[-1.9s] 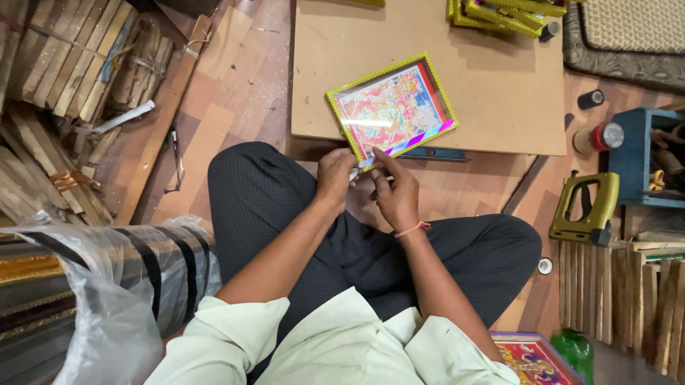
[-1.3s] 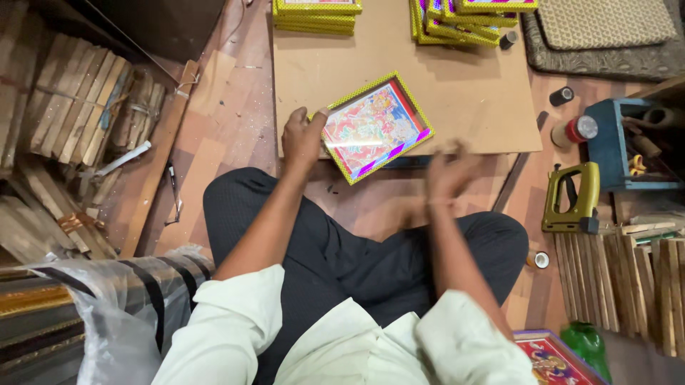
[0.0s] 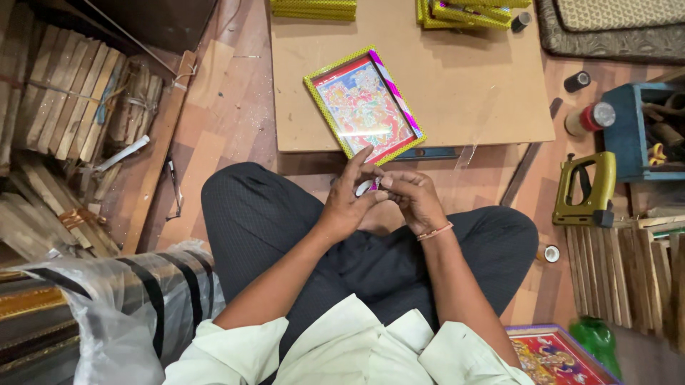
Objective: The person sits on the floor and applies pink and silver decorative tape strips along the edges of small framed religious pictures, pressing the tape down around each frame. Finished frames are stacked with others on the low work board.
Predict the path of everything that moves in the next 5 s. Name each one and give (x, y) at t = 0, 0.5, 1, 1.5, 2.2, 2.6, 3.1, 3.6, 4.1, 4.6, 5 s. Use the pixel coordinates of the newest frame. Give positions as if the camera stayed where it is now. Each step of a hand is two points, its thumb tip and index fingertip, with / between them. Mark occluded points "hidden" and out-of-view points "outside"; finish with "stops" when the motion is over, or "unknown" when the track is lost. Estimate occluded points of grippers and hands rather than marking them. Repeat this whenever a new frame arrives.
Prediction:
pink and silver tape roll: (368, 187) (370, 178) (368, 189) (366, 200) (384, 206) stops
left hand: (383, 196)/(371, 147) (377, 184)/(359, 188) (356, 171)/(345, 180) (366, 175)/(361, 166) (363, 180)/(361, 159) (376, 170)/(381, 155) (363, 172)/(368, 175) (363, 170)/(358, 173) stops
right hand: (390, 180)/(384, 178) (383, 174)/(383, 173) (423, 144)/(422, 144) (430, 142)/(430, 144) (432, 141)/(433, 138) (431, 159)/(427, 161) (442, 148)/(436, 151) (421, 142)/(420, 140) (416, 145)/(417, 146) (416, 144)/(427, 137) (414, 141)/(418, 135)

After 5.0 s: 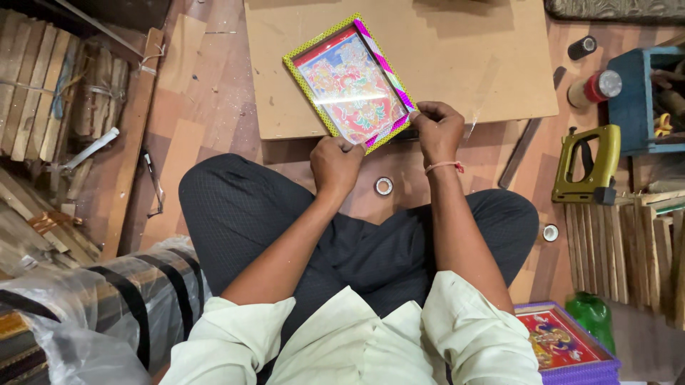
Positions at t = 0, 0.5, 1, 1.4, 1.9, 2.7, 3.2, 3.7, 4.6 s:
pink and silver tape roll: (383, 186) (383, 186) (383, 186) (383, 186) (383, 186) (386, 186) (402, 182) (382, 182) (374, 177)
left hand: (363, 145)/(351, 154) (360, 146)/(351, 159) (358, 149)/(343, 159) (353, 146)/(346, 147) (360, 143)/(347, 144) (375, 190)/(385, 181) (391, 193)/(390, 185) (378, 188)/(378, 178) (371, 173)/(375, 163)
right hand: (414, 113)/(417, 106) (414, 113)/(417, 106) (416, 111)/(419, 104) (399, 118)/(413, 106) (415, 104)/(420, 102) (434, 136)/(437, 127) (427, 170)/(428, 151) (393, 182)/(390, 173) (385, 183)/(378, 180)

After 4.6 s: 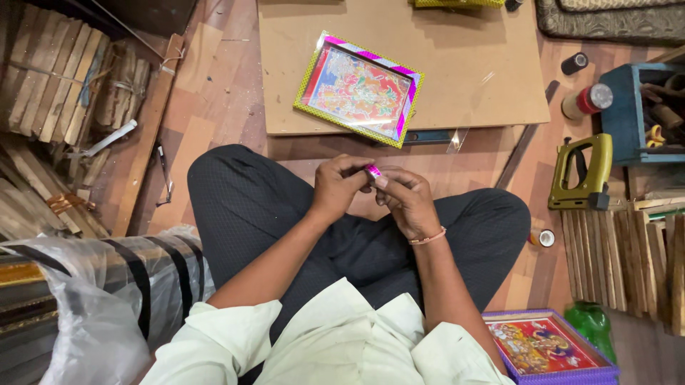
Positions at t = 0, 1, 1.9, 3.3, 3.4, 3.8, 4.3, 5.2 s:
pink and silver tape roll: (371, 173) (368, 170) (370, 173) (374, 162) (375, 162) (374, 161) (383, 164) (378, 166)
right hand: (382, 179)/(376, 177) (377, 182)/(371, 175) (383, 180)/(374, 176) (382, 175)/(386, 173) (382, 176)/(386, 174) (381, 175)/(384, 172) (380, 173)/(390, 154) (393, 171)/(385, 165)

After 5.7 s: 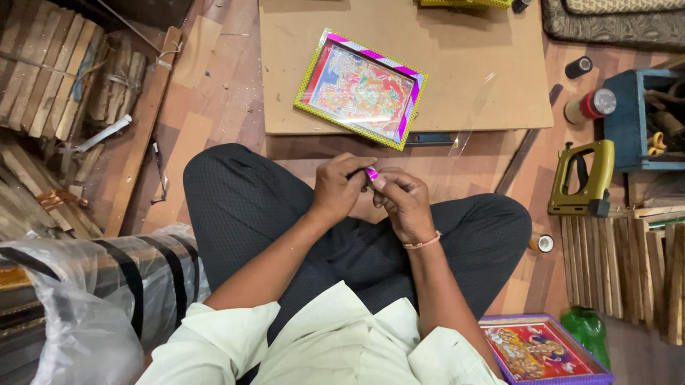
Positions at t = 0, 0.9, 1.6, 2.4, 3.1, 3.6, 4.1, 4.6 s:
right hand: (379, 181)/(374, 180) (374, 185)/(373, 185) (369, 185)/(375, 177) (392, 177)/(387, 171) (378, 185)/(380, 185) stops

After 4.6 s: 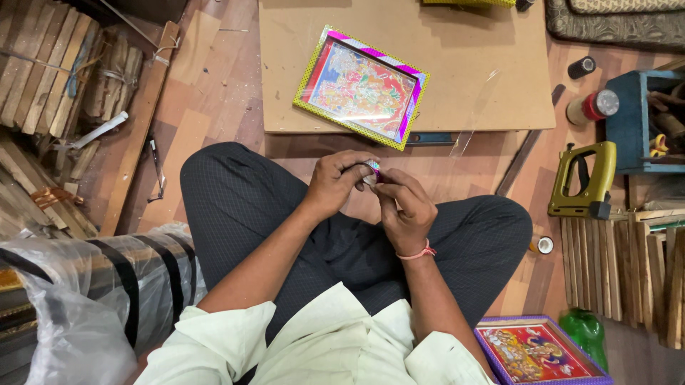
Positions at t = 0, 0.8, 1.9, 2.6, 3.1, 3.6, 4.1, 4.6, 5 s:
pink and silver tape roll: (372, 171) (372, 169) (369, 177) (372, 172) (369, 175) (387, 151) (411, 115) (375, 159) (370, 155)
left hand: (368, 169)/(376, 160) (366, 166)/(374, 157) (365, 173)/(372, 163) (368, 167)/(375, 162) (368, 169)/(375, 167) (321, 105)/(299, 86) (355, 161)/(342, 148) (379, 163)/(374, 155) (371, 163)/(364, 164)
right hand: (378, 185)/(382, 186) (385, 182)/(391, 177) (386, 182)/(388, 178) (392, 175)/(398, 164) (386, 177)/(389, 172) (399, 152)/(398, 153) (421, 101)/(418, 103) (389, 152)/(380, 149) (386, 150)/(384, 145)

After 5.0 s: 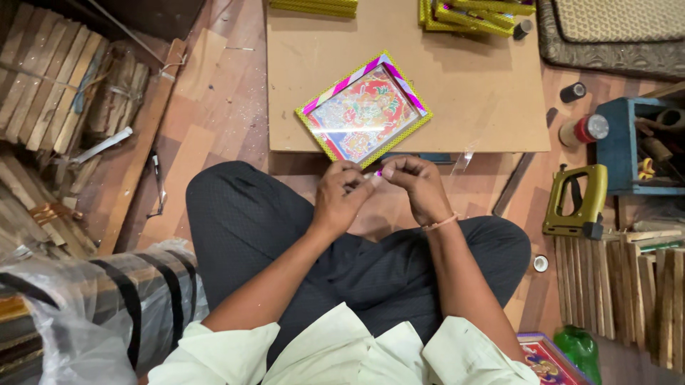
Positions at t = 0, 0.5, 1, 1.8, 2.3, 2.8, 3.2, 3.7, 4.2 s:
pink and silver tape roll: (372, 175) (350, 179) (328, 182) (326, 182) hidden hidden hidden hidden hidden
left hand: (374, 184)/(366, 184) (347, 173)/(334, 185) (345, 174)/(336, 175) (345, 173)/(338, 179) (349, 173)/(338, 181) (347, 176)/(338, 178) (347, 177)/(338, 178) (349, 175)/(327, 166) (350, 168)/(330, 160)
right hand: (388, 171)/(385, 166) (429, 117)/(429, 119) (427, 122)/(427, 121) (425, 122)/(427, 121) (426, 117)/(432, 113) (427, 118)/(432, 114) (428, 118)/(432, 116) (428, 114)/(434, 117) (353, 163)/(402, 141)

